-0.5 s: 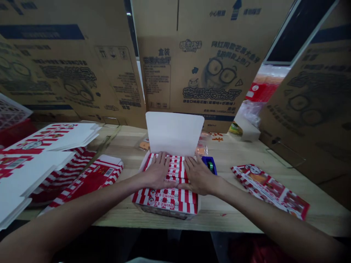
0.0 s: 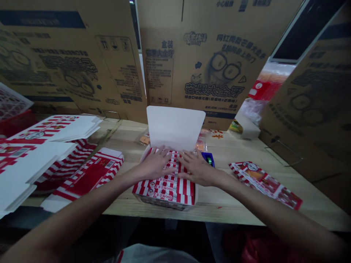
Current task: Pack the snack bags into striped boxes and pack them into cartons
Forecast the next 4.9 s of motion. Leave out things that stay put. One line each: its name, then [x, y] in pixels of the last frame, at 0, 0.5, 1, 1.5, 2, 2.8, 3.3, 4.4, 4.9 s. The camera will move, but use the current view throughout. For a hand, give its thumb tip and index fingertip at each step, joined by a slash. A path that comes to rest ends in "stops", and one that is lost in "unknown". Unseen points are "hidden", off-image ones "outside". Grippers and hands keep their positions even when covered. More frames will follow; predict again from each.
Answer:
large red-and-white striped carton with lid: [167, 180] [167, 175] [166, 174] [167, 174] [167, 176] [165, 173] stops
left hand: [172, 166]/[169, 152] [147, 160]/[146, 151] [149, 157]/[142, 143] [147, 156]/[150, 150] [149, 174]/[155, 168] [155, 196]/[158, 177] [156, 192]/[157, 176] [158, 198]/[168, 187] [159, 198]/[168, 189]
right hand: [180, 174]/[180, 153] [185, 160]/[188, 148] [181, 157]/[181, 144] [182, 154]/[177, 148] [183, 170]/[177, 162] [180, 195]/[173, 178] [186, 189]/[175, 178] [187, 197]/[179, 181] [188, 200]/[181, 185]

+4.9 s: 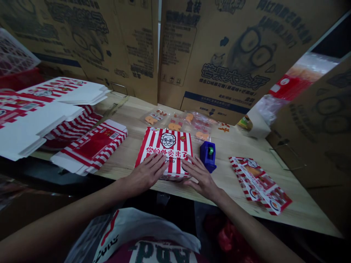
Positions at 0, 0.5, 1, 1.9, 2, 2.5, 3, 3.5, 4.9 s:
left hand: [158, 173]/[167, 166] [159, 172]/[167, 167] [160, 164]/[166, 156] [162, 164]/[164, 157] [162, 164]/[164, 157] [162, 164]/[164, 157] [162, 165]/[165, 157] [165, 167]/[165, 157] [162, 165]/[165, 158]
right hand: [185, 179]/[181, 164] [185, 176]/[180, 167] [185, 168]/[183, 157] [213, 160]/[211, 162] [214, 160]/[212, 162] [211, 171]/[208, 174] [176, 168]/[180, 169] [165, 170]/[168, 162] [227, 145]/[199, 142]

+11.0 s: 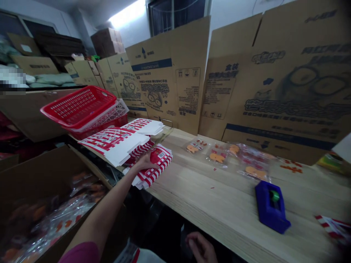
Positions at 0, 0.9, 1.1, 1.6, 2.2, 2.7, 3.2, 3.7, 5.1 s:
small red box with striped edges: [154, 162] [204, 208] [206, 205] [206, 223] [203, 251] [202, 257] [200, 260] [202, 261] [204, 232]
left hand: [159, 167]/[153, 150] [198, 196]/[196, 190] [197, 196]/[196, 190] [195, 200]/[196, 188] [198, 213]/[199, 203] [197, 212]/[197, 196] [196, 216]/[196, 218] [199, 216]/[198, 217] [205, 196]/[205, 197]
right hand: [190, 238]/[186, 243] [219, 204]/[215, 200] [221, 199]/[219, 196] [219, 215]/[215, 210] [227, 230]/[224, 217] [227, 232]/[229, 214] [224, 234]/[222, 237] [224, 231]/[225, 233] [276, 208]/[277, 213]

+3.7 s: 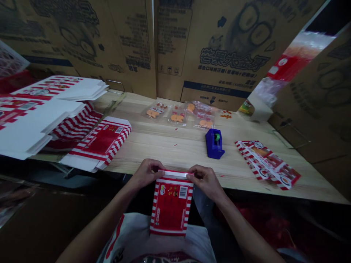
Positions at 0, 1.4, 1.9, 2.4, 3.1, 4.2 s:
small red box with striped edges: [172, 203] [171, 183] [162, 181] [160, 194] [170, 200] [160, 158]
left hand: [165, 173]/[165, 173] [169, 154]/[169, 155] [169, 151]/[167, 152] [182, 162]/[179, 163] [192, 176]/[189, 176] [151, 162]/[150, 147]
right hand: [187, 175]/[187, 175] [219, 145]/[219, 148] [220, 155]/[217, 157] [205, 163]/[205, 167] [193, 182]/[184, 176] [207, 140]/[203, 140]

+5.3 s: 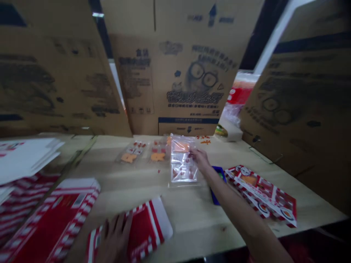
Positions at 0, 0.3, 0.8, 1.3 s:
small red box with striped edges: [133, 236] [130, 238] [140, 240] [141, 239]
clear snack bag with orange and red pieces: [184, 161] [191, 212] [182, 214] [178, 220]
right hand: [190, 147]/[194, 152] [183, 190]/[183, 181] [171, 217]/[162, 216] [183, 218]/[182, 200]

